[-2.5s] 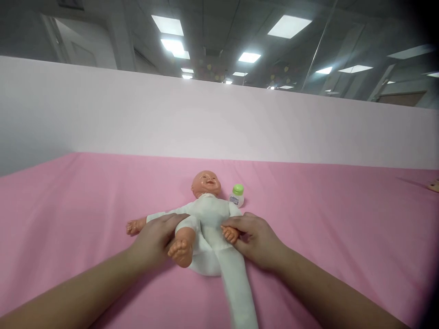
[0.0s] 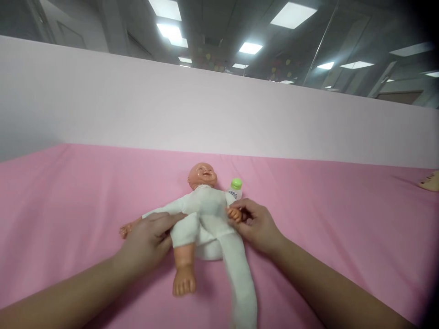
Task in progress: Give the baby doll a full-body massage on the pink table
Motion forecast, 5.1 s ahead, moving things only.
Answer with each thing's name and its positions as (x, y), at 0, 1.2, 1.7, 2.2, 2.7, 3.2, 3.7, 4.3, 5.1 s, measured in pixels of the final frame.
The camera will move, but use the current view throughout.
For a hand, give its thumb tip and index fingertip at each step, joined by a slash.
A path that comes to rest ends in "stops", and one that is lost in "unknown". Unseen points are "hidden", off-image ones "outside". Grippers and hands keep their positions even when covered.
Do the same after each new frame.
baby doll in white clothes: (209, 217) (213, 222) (210, 222) (212, 224) (210, 222) (213, 223) (213, 223) (199, 226) (198, 227)
left hand: (175, 230)/(189, 223) (183, 242)/(195, 237) (180, 228)/(180, 236) (201, 283)/(197, 291) unknown
right hand: (232, 217)/(233, 209) (242, 204)/(246, 190) (231, 216)/(228, 202) (255, 195)/(260, 189) (228, 221)/(220, 209) (254, 193)/(261, 184) (258, 200)/(265, 185) (221, 250)/(211, 233) (203, 310)/(185, 301)

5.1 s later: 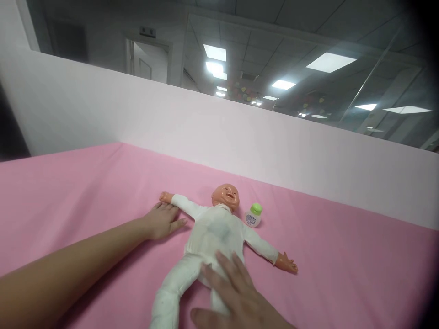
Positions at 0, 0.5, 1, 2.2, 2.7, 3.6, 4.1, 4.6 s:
baby doll in white clothes: (215, 239) (215, 237) (217, 238) (221, 238) (222, 238) (224, 239) (223, 239) (227, 239)
left hand: (187, 221)/(182, 212) (190, 210)/(187, 199) (205, 237)/(207, 207) (213, 218)/(218, 204) (205, 202)/(204, 200) (215, 223)/(221, 209) (192, 195)/(188, 197) (209, 212)/(212, 200)
right hand: (208, 327)/(195, 308) (239, 298)/(235, 283) (243, 254)/(236, 230) outside/(201, 315) outside/(223, 308) (235, 278)/(232, 254) outside outside

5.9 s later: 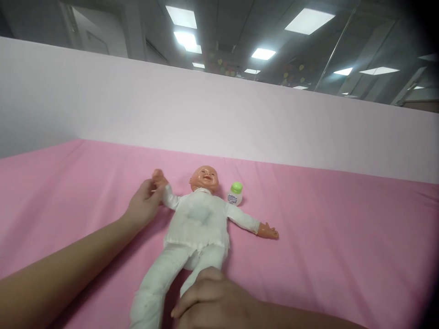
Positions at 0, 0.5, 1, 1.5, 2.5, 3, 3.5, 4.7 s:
left hand: (165, 187)/(164, 183) (185, 211)/(192, 194) (166, 185)/(169, 191) (177, 194)/(177, 193) (163, 187)/(165, 188) (177, 198)/(178, 192) (183, 208)/(188, 194) (161, 197)/(161, 196)
right hand: outside (217, 255)/(213, 233) outside/(195, 294) outside outside/(186, 306) outside (211, 261)/(204, 240) (209, 286)/(208, 258)

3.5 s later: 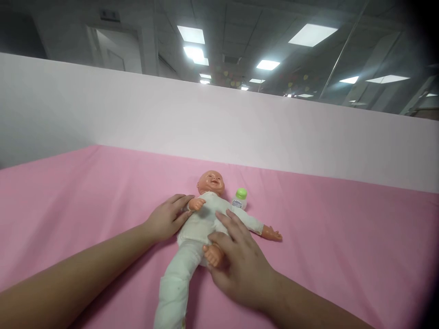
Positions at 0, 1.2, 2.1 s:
left hand: (191, 211)/(196, 198) (170, 199)/(169, 199) (193, 216)/(195, 204)
right hand: (217, 262)/(210, 241) (215, 283)/(215, 257) (219, 248)/(226, 208)

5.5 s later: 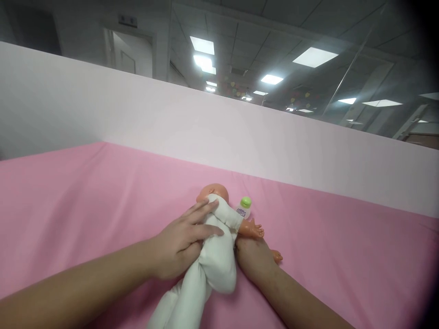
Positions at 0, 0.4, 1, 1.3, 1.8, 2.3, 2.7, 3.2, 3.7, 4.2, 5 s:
baby doll in white clothes: (211, 241) (208, 242) (210, 229) (209, 228) (216, 223) (216, 224) (215, 223) (214, 222) (215, 221) (214, 228) (216, 237)
left hand: (203, 243)/(221, 234) (201, 235)/(209, 224) unknown

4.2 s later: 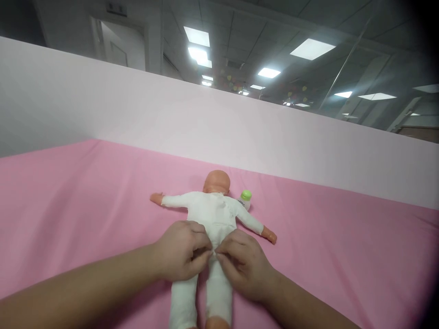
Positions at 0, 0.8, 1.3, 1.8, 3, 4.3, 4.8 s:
left hand: (206, 254)/(210, 254) (208, 246)/(213, 248) (207, 248)/(214, 243) (205, 252)/(222, 229) (203, 241)/(214, 232) (211, 224)/(214, 225) (213, 225)/(214, 227)
right hand: (222, 256)/(217, 256) (219, 246)/(224, 255) (217, 248)/(216, 239) (217, 247)/(217, 236) (220, 246)/(218, 231) (220, 226)/(219, 224) (221, 226)/(217, 222)

